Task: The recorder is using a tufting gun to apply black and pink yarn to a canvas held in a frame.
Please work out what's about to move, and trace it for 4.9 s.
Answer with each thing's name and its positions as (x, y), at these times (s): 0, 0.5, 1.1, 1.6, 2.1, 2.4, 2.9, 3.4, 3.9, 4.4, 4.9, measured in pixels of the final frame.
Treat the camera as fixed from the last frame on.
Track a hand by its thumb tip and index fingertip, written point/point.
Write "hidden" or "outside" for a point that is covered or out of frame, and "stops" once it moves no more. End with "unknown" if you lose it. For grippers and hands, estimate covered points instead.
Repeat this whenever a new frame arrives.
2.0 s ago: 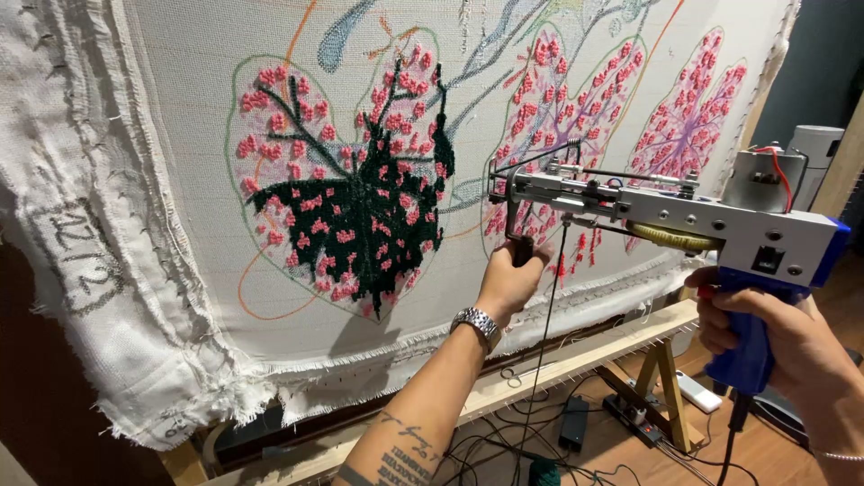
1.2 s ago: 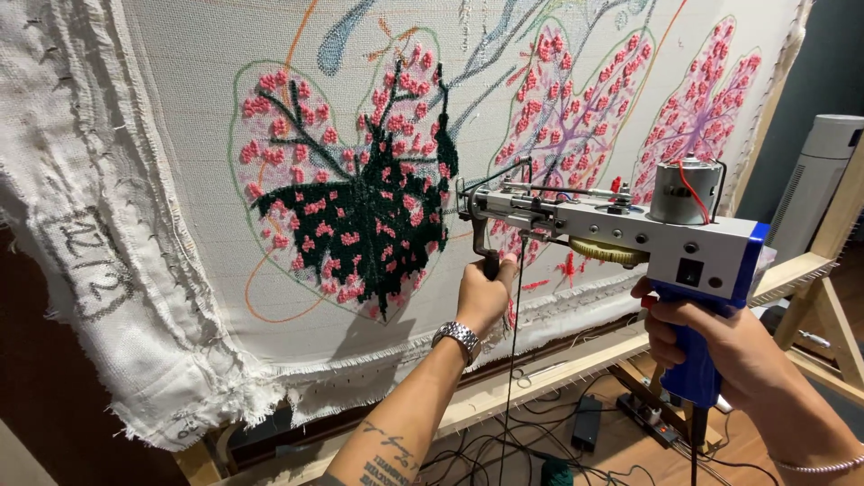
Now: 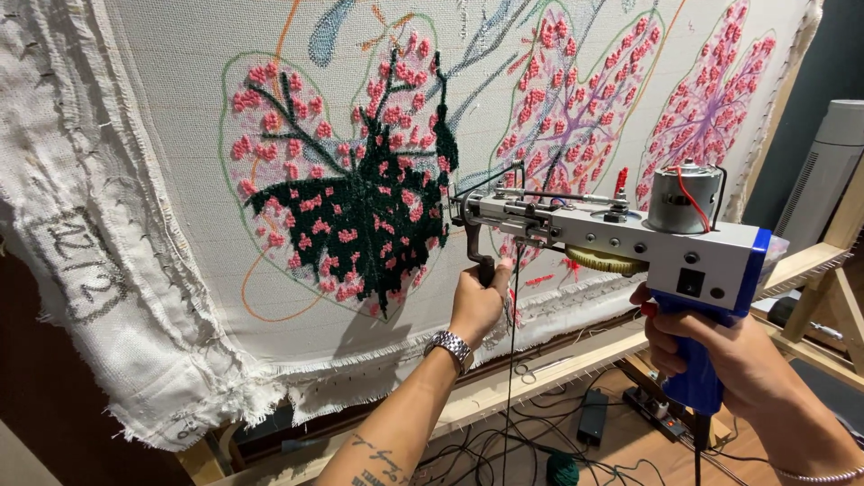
silver and blue tufting gun: (632, 242) (626, 251) (617, 267) (616, 266) (602, 259) (558, 256) (551, 254) (550, 246) (557, 252) (565, 254) (571, 252)
left hand: (509, 261)/(501, 290) (506, 269)/(502, 298) (506, 283)/(502, 311) (504, 279)/(496, 299) (496, 275)/(491, 299) (469, 264)/(466, 281) (462, 260)/(458, 279) (462, 253)/(457, 273) (464, 256)/(459, 276) (466, 258)/(465, 274) (473, 260)/(458, 268)
right hand: (659, 315)/(642, 308) (651, 321)/(632, 314) (646, 334)/(632, 331) (644, 333)/(629, 327) (624, 326)/(610, 322) (563, 317)/(562, 308) (551, 315)/(549, 314) (554, 307)/(551, 306) (561, 314)/(553, 310) (566, 313)/(554, 312) (574, 317)/(561, 313)

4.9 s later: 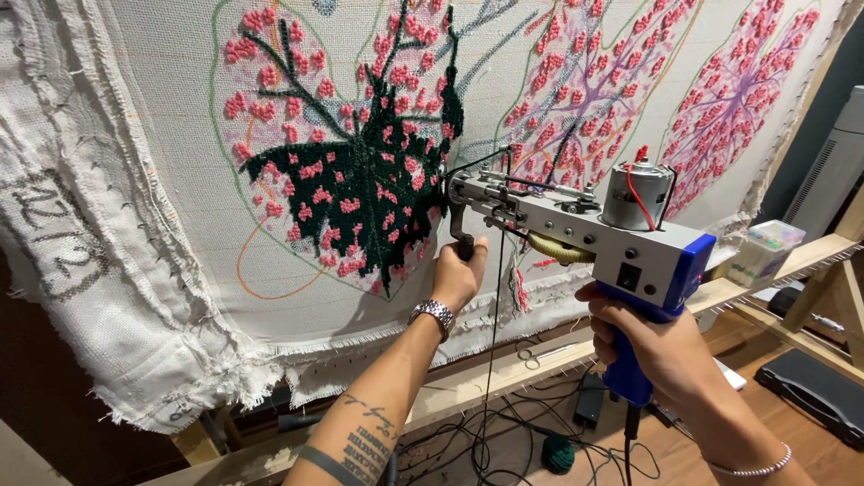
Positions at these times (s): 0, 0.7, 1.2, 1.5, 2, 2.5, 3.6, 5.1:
silver and blue tufting gun: (594, 236) (600, 226) (634, 227) (672, 238) (670, 248) (715, 183) (721, 207) (656, 235)
left hand: (484, 242)/(468, 249) (486, 233)/(478, 246) (514, 256)/(532, 244) (545, 263)/(555, 269) (555, 288)/(548, 301) (621, 328)/(606, 298) (586, 295)/(542, 273) (553, 265)/(549, 267)
right hand: (600, 306)/(584, 301) (604, 295)/(591, 291) (656, 301)/(629, 285) (695, 316)/(671, 296) (699, 324)/(673, 311) (726, 272)/(678, 253) (737, 293)/(688, 269) (681, 303)/(653, 291)

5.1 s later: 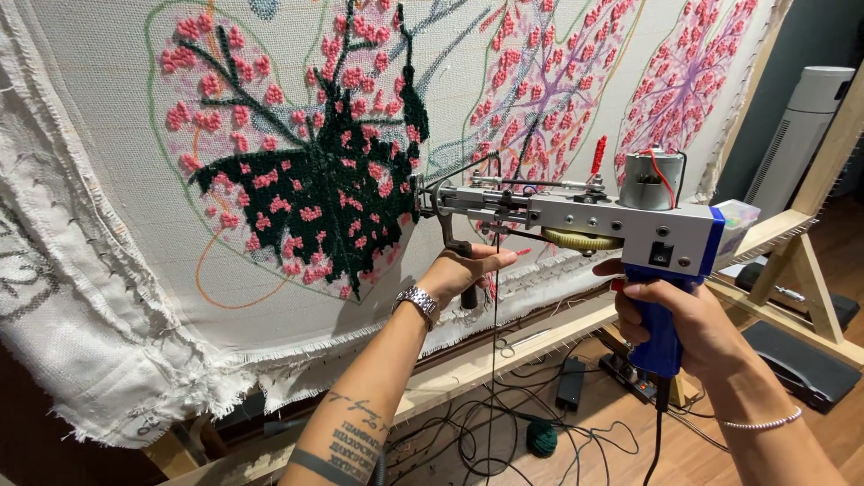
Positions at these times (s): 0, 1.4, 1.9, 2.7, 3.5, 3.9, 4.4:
silver and blue tufting gun: (607, 223) (545, 224) (543, 224) (587, 225) (608, 230) (593, 227) (542, 223)
left hand: (514, 258)/(512, 261) (474, 229)/(473, 240) (469, 223)/(472, 232) (486, 240)/(495, 241) (510, 265)/(509, 272) (504, 261)/(506, 264) (478, 237)/(478, 244)
right hand: (633, 287)/(608, 278) (554, 288)/(541, 285) (549, 293)/(541, 286) (603, 297)/(578, 281) (632, 301)/(604, 288) (616, 298)/(595, 289) (553, 292)/(538, 280)

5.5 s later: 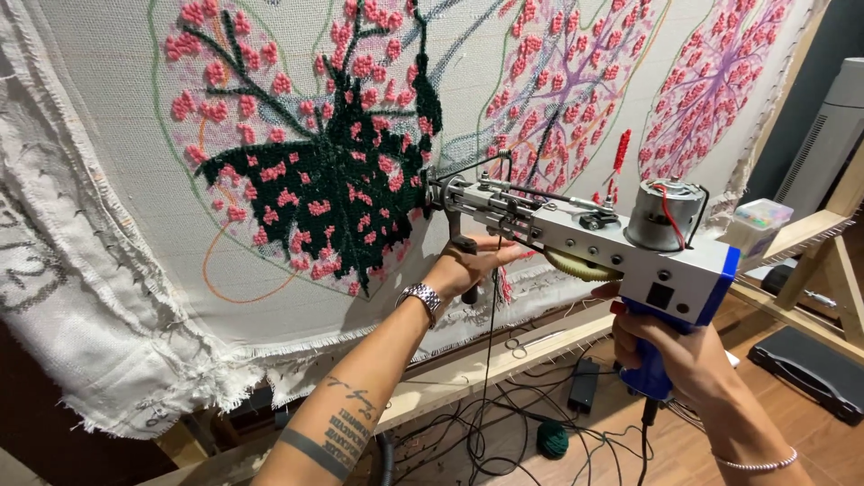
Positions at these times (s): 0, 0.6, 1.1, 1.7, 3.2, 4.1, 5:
silver and blue tufting gun: (614, 254) (621, 255) (593, 232) (568, 240) (608, 228) (689, 246) (674, 245)
left hand: (520, 253)/(520, 249) (522, 258)/(522, 254) (510, 243)/(506, 246) (480, 239)/(449, 256) (493, 237)/(502, 225) (527, 273)/(549, 253) (525, 269)/(543, 261)
right hand: (619, 314)/(601, 296) (632, 319)/(609, 299) (605, 300)/(586, 287) (574, 309)/(559, 300) (618, 302)/(601, 294) (713, 333)/(673, 319) (697, 329)/(650, 312)

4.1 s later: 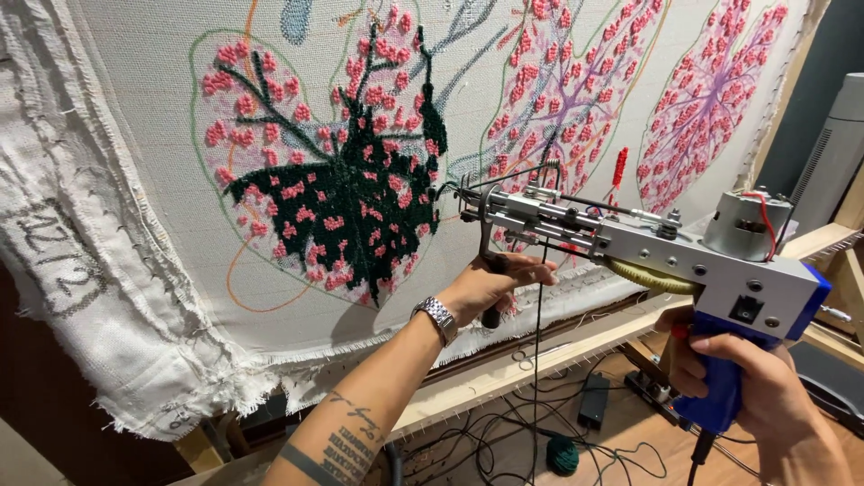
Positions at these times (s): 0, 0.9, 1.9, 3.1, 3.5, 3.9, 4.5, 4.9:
silver and blue tufting gun: (675, 258) (661, 257) (606, 237) (566, 232) (573, 225) (614, 243) (647, 252) (636, 256)
left hand: (524, 284)/(544, 265) (523, 281)/(540, 273) (512, 263)/(509, 275) (494, 237)/(497, 245) (494, 235)/(501, 232) (508, 255)/(518, 253) (517, 264)/(520, 253) (435, 212)/(425, 198)
right hand: (700, 341)/(663, 328) (684, 336)/(641, 321) (624, 307)/(596, 296) (576, 302)/(562, 297) (581, 297)/(568, 292) (633, 318)/(612, 305) (672, 331)/(640, 323) (651, 331)/(608, 304)

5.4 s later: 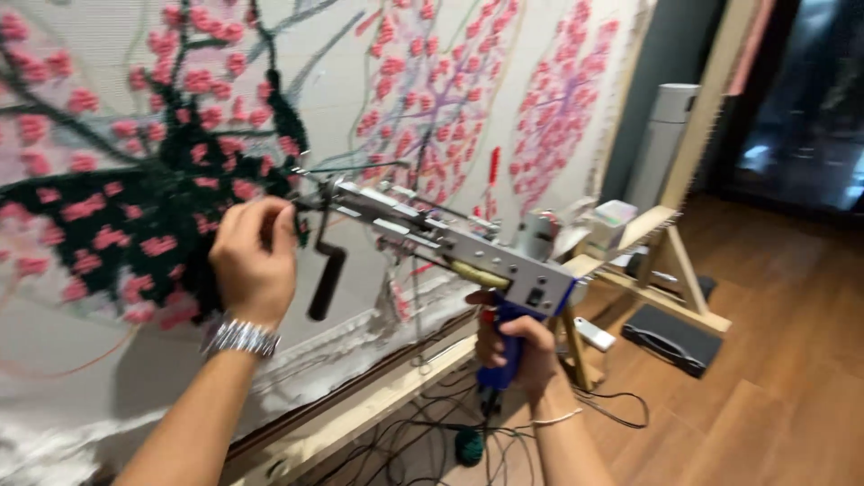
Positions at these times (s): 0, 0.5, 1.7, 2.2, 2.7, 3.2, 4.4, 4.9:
silver and blue tufting gun: (493, 263) (465, 266) (422, 284) (426, 286) (482, 250) (509, 237) (499, 236) (500, 235)
left hand: (287, 210)/(283, 208) (308, 338)/(291, 307) (314, 346)/(305, 321) (323, 348)/(327, 346) (284, 290)/(284, 250) (260, 178)/(251, 170) (262, 200)/(257, 201) (250, 186)/(196, 121)
right hand: (509, 326)/(471, 302) (496, 326)/(456, 306) (467, 330)/(428, 325) (470, 330)/(436, 330) (519, 307)/(470, 292) (540, 302)/(489, 281) (531, 301)/(482, 282) (530, 301)/(481, 280)

